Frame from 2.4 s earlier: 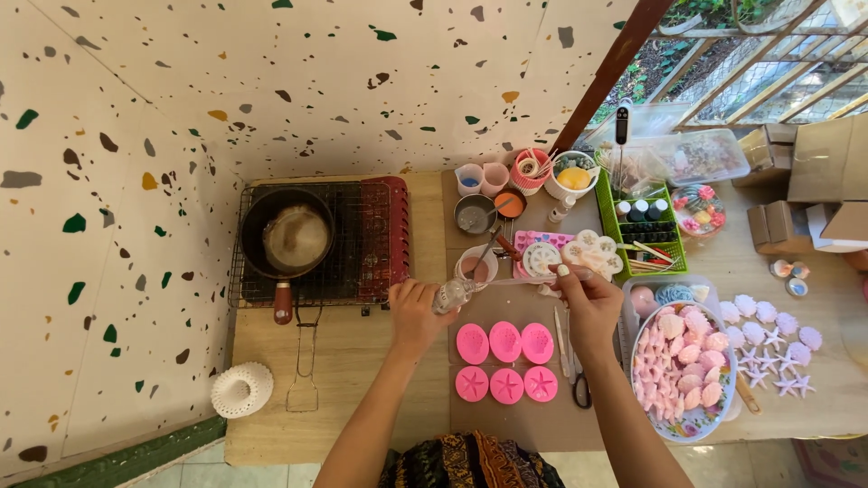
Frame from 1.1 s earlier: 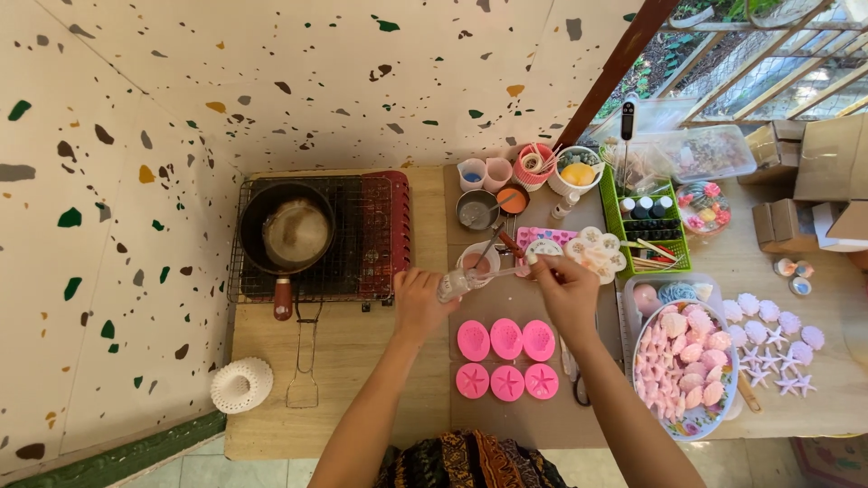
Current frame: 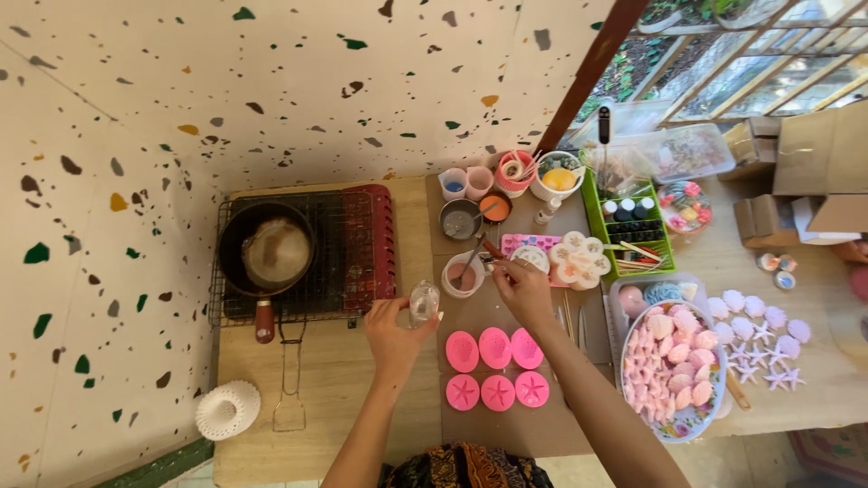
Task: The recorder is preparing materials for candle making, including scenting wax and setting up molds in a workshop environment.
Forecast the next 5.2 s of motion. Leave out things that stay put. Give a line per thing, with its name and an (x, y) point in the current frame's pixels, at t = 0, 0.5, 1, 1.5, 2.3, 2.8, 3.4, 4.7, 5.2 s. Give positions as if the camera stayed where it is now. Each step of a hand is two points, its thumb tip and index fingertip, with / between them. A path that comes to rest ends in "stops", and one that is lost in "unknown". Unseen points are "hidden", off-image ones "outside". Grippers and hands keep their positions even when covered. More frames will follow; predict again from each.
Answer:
small clear bottle: (423, 302) (431, 302) (422, 298) (401, 309) (405, 305) (426, 295) (467, 306) (501, 316) (581, 210)
plastic pipette: (488, 259) (485, 272) (713, 209) (663, 157) (646, 175) hidden hidden hidden hidden
small clear bottle cap: (535, 293) (535, 293) (535, 293) (535, 293) (535, 293) (529, 284) (509, 289) (537, 308) hidden
left hand: (436, 318)/(414, 304) (446, 320)/(422, 304) (443, 310)/(418, 293) (423, 327)/(415, 307) (423, 317)/(409, 302) (442, 305)/(420, 286) (478, 322)/(458, 296) (501, 338)/(486, 309) (560, 258)/(511, 200)
right hand: (496, 269)/(497, 263) (489, 278)/(489, 273) (707, 195)/(704, 199) (654, 162)/(658, 171) (634, 179)/(645, 171) (534, 283)/(538, 280) (521, 306)/(523, 298) (533, 320)/(528, 301) (591, 209)/(601, 195)

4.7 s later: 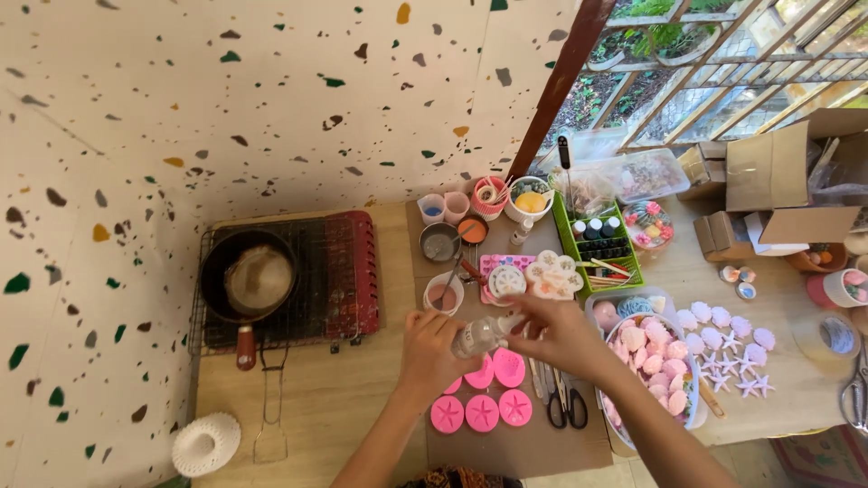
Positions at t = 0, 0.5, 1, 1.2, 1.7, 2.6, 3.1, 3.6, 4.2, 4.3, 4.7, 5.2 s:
small clear bottle: (480, 336) (553, 232) (541, 214) (536, 222) stops
metal stirring spoon: (448, 285) (448, 285) (448, 285) (448, 285) (426, 296) stops
left hand: (481, 357)/(465, 328) (533, 276)/(485, 223) (410, 322)/(398, 306) (418, 330)/(405, 312) (429, 387)/(425, 371) (360, 463)/(356, 440) outside/(324, 473) outside/(327, 477) (342, 483)/(339, 458) (344, 478)/(342, 453) (342, 459)/(343, 434) (355, 423)/(359, 403)
right hand: (510, 337)/(505, 319) (561, 231)/(570, 218) (541, 217)/(554, 202) (504, 239)/(510, 231) (427, 298)/(426, 294) (427, 291)/(436, 288) (433, 286)/(434, 281) (429, 289)/(432, 287) stops

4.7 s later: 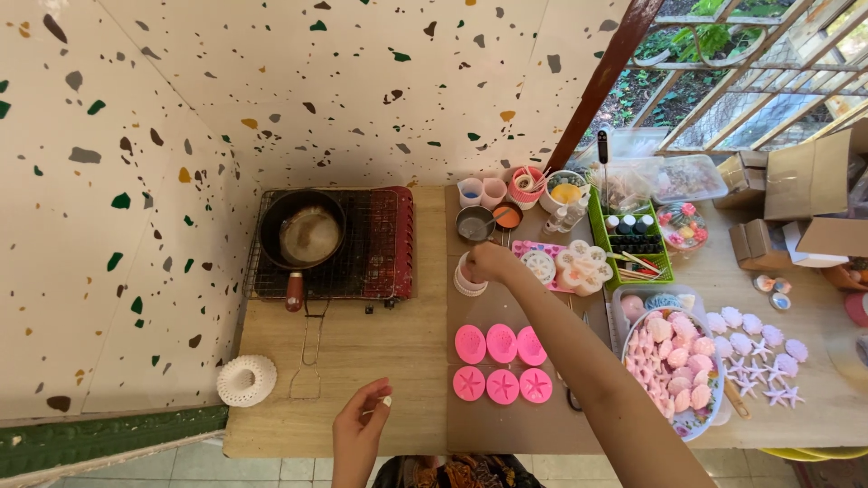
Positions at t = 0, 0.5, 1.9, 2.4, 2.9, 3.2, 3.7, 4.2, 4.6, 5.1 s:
left hand: (384, 402)/(385, 381) (399, 370)/(402, 354) (412, 347)/(416, 337) (405, 349)/(412, 338) (404, 352)/(410, 341) (393, 355)/(398, 345) stops
right hand: (470, 266)/(472, 264) (466, 264)/(472, 266) (475, 264)/(483, 267) (481, 264)/(488, 264) stops

